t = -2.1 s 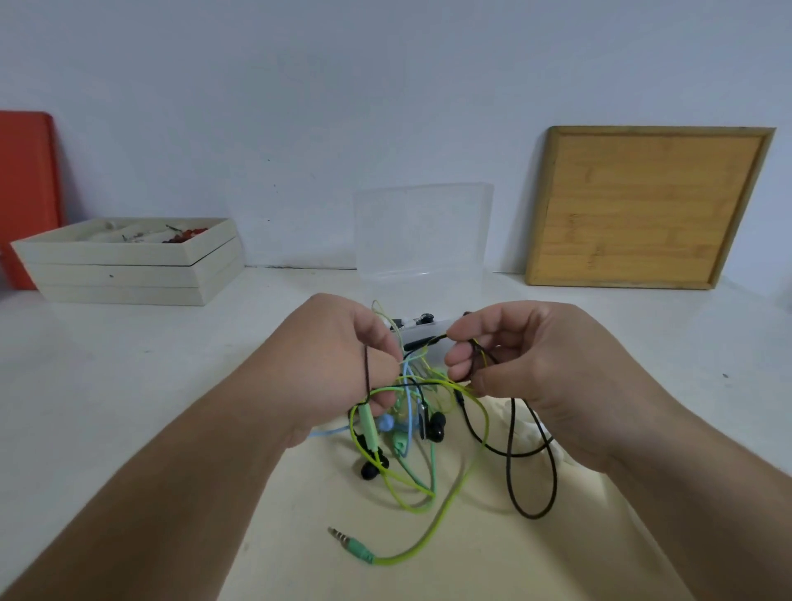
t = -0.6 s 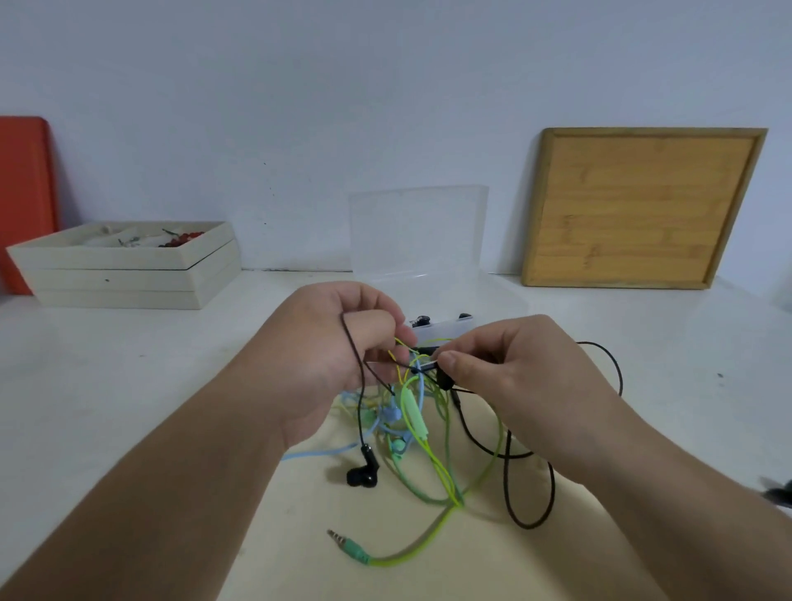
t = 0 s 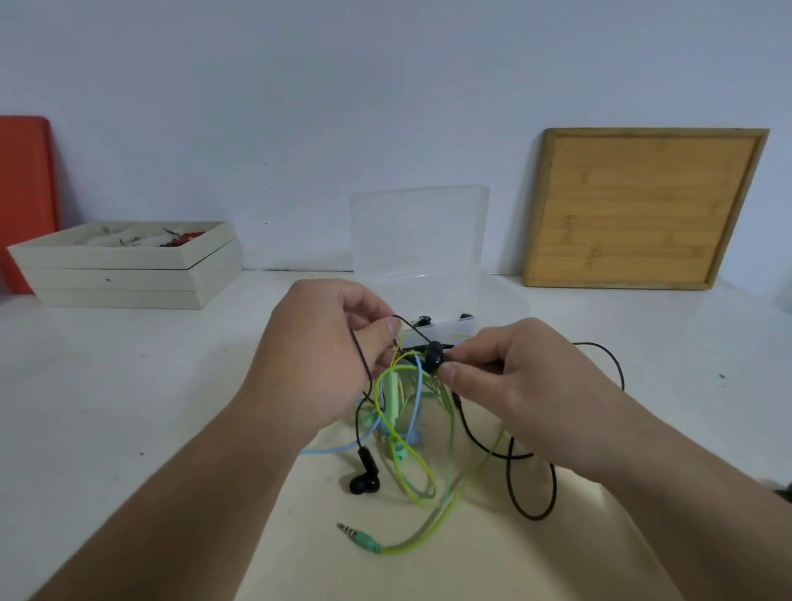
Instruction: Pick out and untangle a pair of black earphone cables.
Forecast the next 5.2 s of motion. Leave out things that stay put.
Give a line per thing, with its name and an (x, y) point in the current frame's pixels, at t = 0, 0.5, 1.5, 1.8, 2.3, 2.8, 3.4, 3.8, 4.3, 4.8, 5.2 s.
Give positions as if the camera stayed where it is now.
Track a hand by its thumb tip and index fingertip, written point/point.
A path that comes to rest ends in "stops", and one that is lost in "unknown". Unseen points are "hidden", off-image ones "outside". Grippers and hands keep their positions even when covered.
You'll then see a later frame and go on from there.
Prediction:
black earphones: (436, 362) (434, 355) (444, 371) (438, 363) (445, 365) (448, 353) (484, 374) (472, 341) (452, 354) (456, 344) (436, 349)
tangle of green, blue and yellow earphones: (406, 419) (399, 417) (420, 430) (417, 423) (421, 421) (422, 419) (446, 426) (447, 397) (403, 398) (406, 412) (401, 417)
left hand: (389, 322)/(395, 329) (383, 324)/(394, 318) (415, 338)/(422, 336) (395, 309)/(405, 313) (418, 363)/(439, 333) (424, 329)/(432, 321) (474, 361)/(472, 357) (453, 436)/(431, 400) (292, 416)/(378, 385) (425, 337)/(427, 341) (388, 287)/(378, 292)
right hand: (433, 365)/(439, 391) (448, 355)/(442, 365) (439, 396)/(435, 374) (427, 384)/(432, 367) (444, 385)/(429, 363) (449, 390)/(441, 363) (502, 319)/(471, 318) (507, 314)/(481, 309) (504, 316)/(483, 327) (494, 317)/(469, 326) (470, 357)/(462, 365)

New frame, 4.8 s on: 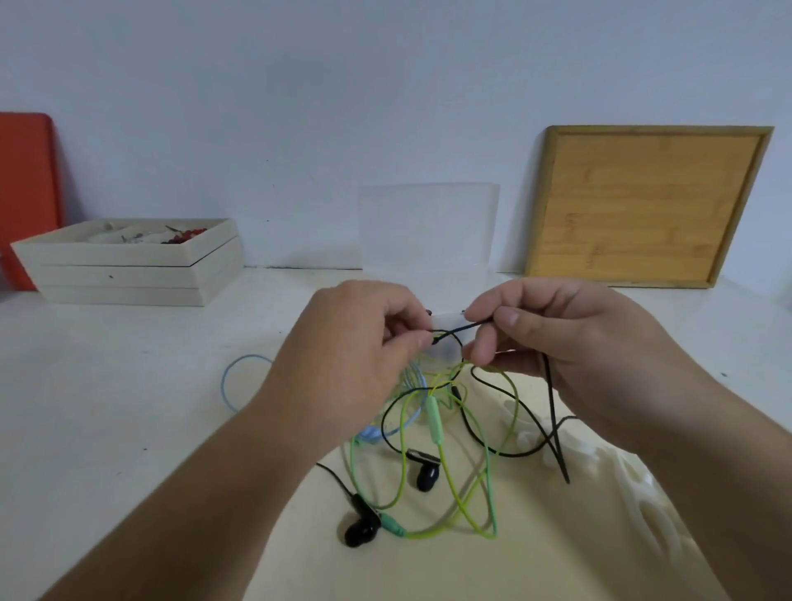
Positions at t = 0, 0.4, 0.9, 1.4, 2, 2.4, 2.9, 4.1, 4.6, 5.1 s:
black earphones: (458, 341) (438, 345) (435, 348) (419, 327) (421, 328) (421, 328) (420, 322) (418, 363) (428, 364) (466, 351)
tangle of green, blue and yellow earphones: (408, 409) (403, 414) (401, 416) (383, 396) (384, 403) (388, 398) (388, 396) (395, 410) (400, 410) (404, 406)
left hand: (427, 334)/(429, 338) (390, 284)/(380, 289) (402, 272)/(397, 309) (326, 256)/(313, 257) (326, 297)/(349, 267) (320, 293)/(343, 267) (343, 254)/(332, 295) (275, 209)/(291, 252) (336, 307)/(335, 297) (405, 330)/(403, 331)
right hand: (496, 314)/(471, 323) (472, 354)/(464, 362) (435, 353)/(454, 392) (433, 377)/(478, 365) (452, 368)/(451, 355) (455, 394)/(452, 351) (461, 329)/(497, 339) (467, 330)/(467, 391) (486, 328)/(486, 359) (510, 293)/(494, 297)

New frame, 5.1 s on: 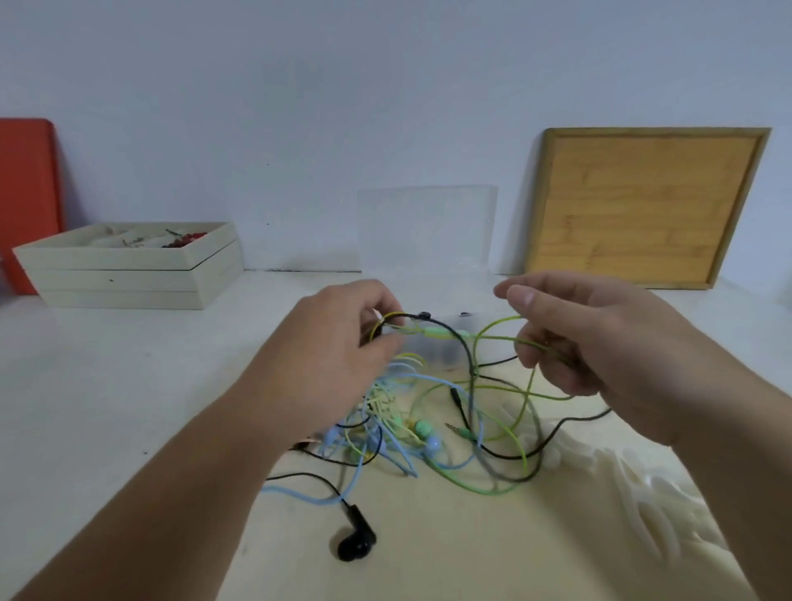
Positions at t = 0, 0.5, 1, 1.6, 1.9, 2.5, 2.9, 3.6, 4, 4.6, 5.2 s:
black earphones: (464, 353) (385, 373) (422, 357) (528, 285) (533, 403) (456, 407) (464, 399) (534, 337) (570, 346) (536, 356) (544, 353)
tangle of green, blue and yellow earphones: (402, 409) (342, 398) (361, 431) (347, 400) (350, 398) (358, 401) (359, 400) (410, 389) (402, 387) (411, 395) (403, 395)
left hand: (403, 333)/(401, 334) (345, 298)/(330, 320) (454, 346)/(440, 343) (296, 383)/(315, 363) (325, 385)/(314, 373) (352, 367)/(327, 372) (363, 376)/(344, 363) (373, 415)/(369, 367) (355, 295)/(331, 375) (429, 358)/(431, 351) (387, 353)/(378, 369)
right hand: (507, 296)/(492, 300) (518, 315)/(520, 289) (420, 342)/(426, 378) (706, 206)/(681, 217) (552, 290)/(594, 325) (450, 416)/(428, 391) (481, 416)/(449, 411) (530, 273)/(535, 284) (573, 248)/(597, 301) (540, 247)/(578, 318) (576, 242)/(610, 288)

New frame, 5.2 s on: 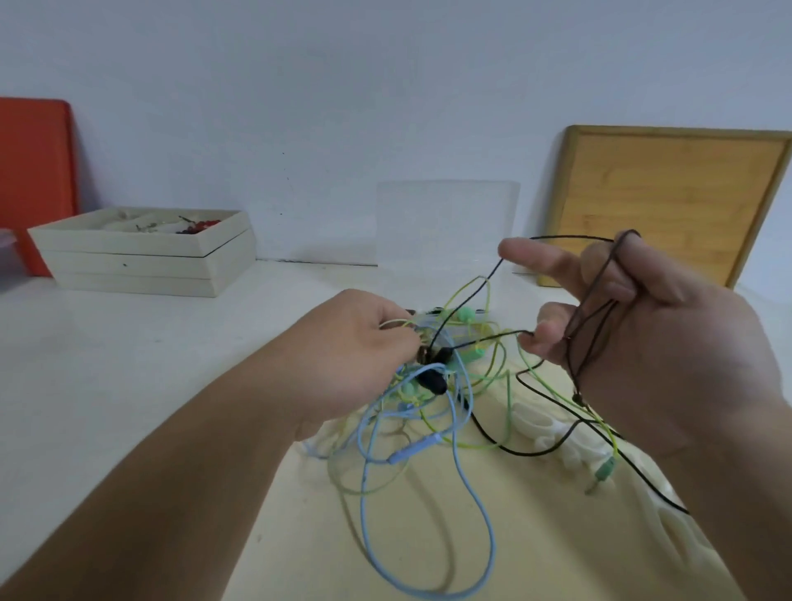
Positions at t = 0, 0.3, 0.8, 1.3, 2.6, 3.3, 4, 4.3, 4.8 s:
black earphones: (569, 353) (550, 370) (552, 358) (547, 363) (558, 378) (572, 394) (546, 411) (511, 389) (516, 362)
tangle of green, blue and yellow earphones: (421, 390) (426, 389) (415, 376) (411, 367) (355, 392) (302, 402) (259, 395) stops
left hand: (406, 347)/(395, 363) (453, 318)/(389, 352) (402, 310)/(405, 327) (407, 318)/(411, 332) (405, 330)/(378, 355) (335, 374)/(325, 338) (528, 410)/(532, 365) (562, 444)/(554, 368) (422, 271)/(407, 230)
right hand: (608, 240)/(642, 289) (635, 313)/(628, 311) (595, 272)/(601, 279) (601, 280)/(600, 291) (623, 253)/(652, 288) (558, 272)/(623, 323) (480, 338)/(508, 384) (486, 301)/(503, 352) (560, 299)/(572, 304)

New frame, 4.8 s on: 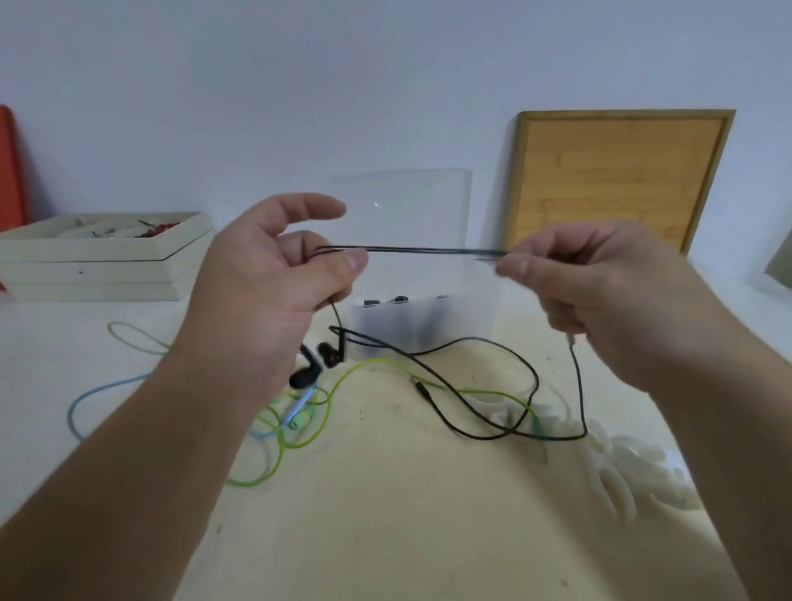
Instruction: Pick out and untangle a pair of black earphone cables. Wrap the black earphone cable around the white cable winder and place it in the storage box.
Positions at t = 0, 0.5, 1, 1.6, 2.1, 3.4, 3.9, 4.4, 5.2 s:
black earphones: (458, 341) (514, 364) (535, 387) (523, 377) (525, 381) (520, 409) (501, 404) (491, 425) (499, 415)
white cable winder: (507, 415) (507, 415) (507, 415) (507, 415) hidden (404, 299) (411, 303) (432, 316) (441, 350)
left hand: (365, 258)/(347, 219) (420, 327)/(424, 317) (509, 422)/(513, 432) (453, 407)/(505, 358) (482, 394)/(482, 391) (399, 285)/(385, 270) (394, 286)/(399, 276) (423, 306)/(423, 290) (438, 339)/(468, 311)
right hand: (494, 278)/(508, 282) (620, 193)/(613, 211) (621, 208)/(615, 231) (654, 192)/(650, 213) (642, 195)/(641, 217) (499, 292)/(501, 323) (485, 320)/(510, 353) (463, 360)/(491, 396) (511, 242)/(483, 267)

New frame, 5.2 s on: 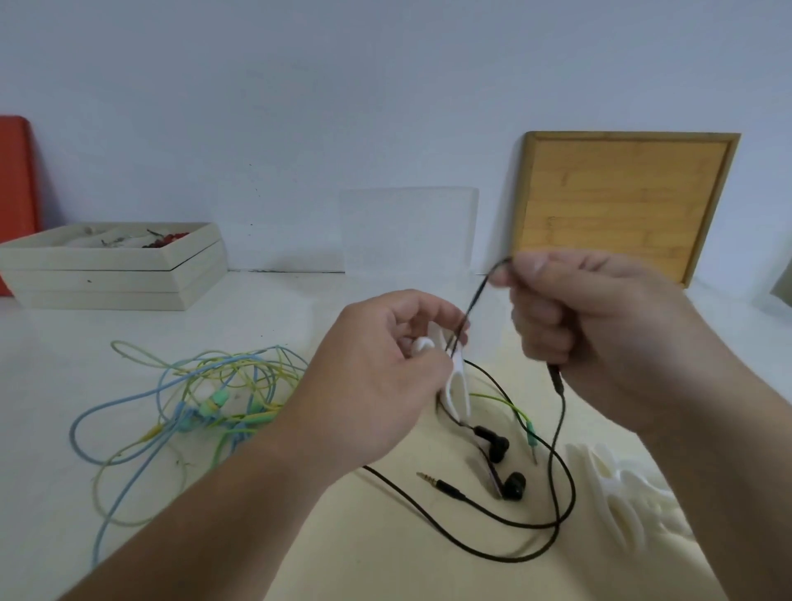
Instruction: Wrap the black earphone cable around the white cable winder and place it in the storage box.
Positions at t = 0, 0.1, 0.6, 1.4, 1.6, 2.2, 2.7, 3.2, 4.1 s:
black earphones: (507, 440) (508, 434) (518, 415) (512, 436) (512, 460) (474, 475) (486, 467) (512, 439) (513, 408)
white cable winder: (448, 369) (446, 362) (441, 391) (421, 373) (423, 369) (413, 352) (405, 385) (451, 359) (443, 372)
left hand: (445, 359)/(476, 331) (430, 346)/(469, 327) (445, 371)/(474, 351) (439, 358)/(455, 333) (441, 354)/(462, 330) (416, 325)/(422, 304) (419, 331)/(395, 337) (460, 351)/(469, 331) (474, 392)/(478, 335)
right hand: (520, 265)/(492, 289) (563, 239)/(522, 238) (617, 215)/(584, 195) (544, 311)/(527, 246) (471, 429)/(413, 375) (429, 370)/(436, 403) (424, 341)/(438, 379) (479, 309)/(470, 338) (554, 243)/(576, 282)

